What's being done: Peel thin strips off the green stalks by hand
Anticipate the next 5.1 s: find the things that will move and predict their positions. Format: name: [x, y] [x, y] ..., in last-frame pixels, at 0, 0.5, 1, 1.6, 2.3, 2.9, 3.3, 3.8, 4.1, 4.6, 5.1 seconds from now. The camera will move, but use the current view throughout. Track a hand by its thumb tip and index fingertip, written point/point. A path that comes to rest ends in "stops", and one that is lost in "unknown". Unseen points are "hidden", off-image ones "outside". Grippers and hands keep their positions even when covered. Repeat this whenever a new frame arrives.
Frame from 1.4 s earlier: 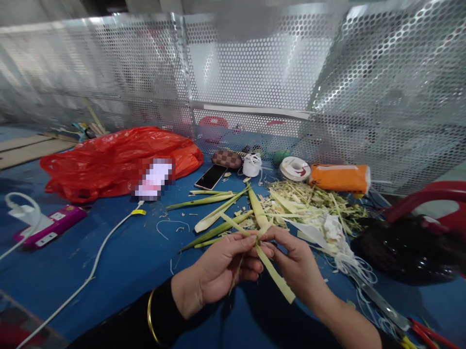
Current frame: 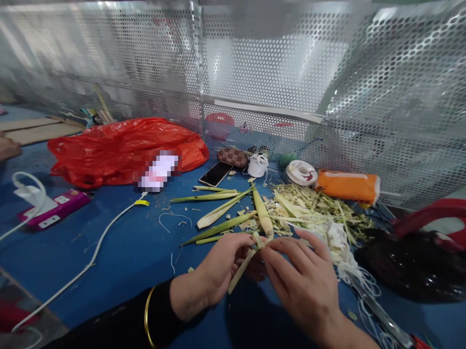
left hand: [262, 242]/[271, 254] [266, 241]/[267, 241] [267, 246]/[274, 243] [265, 239]/[267, 241] [267, 251]/[270, 256] [271, 260]/[273, 269] [264, 258]/[267, 265] [265, 256]/[260, 249] [266, 253]/[268, 248] [259, 236]/[259, 234] [264, 246]/[267, 244]
right hand: [271, 254]/[260, 255] [264, 271]/[245, 260] [269, 249]/[269, 259] [271, 238]/[270, 248] [271, 244]/[266, 248] [269, 244]/[273, 252] [264, 245]/[267, 249] [265, 245]/[270, 259] [267, 241]/[269, 255] [278, 243]/[269, 240] [276, 238]/[273, 243]

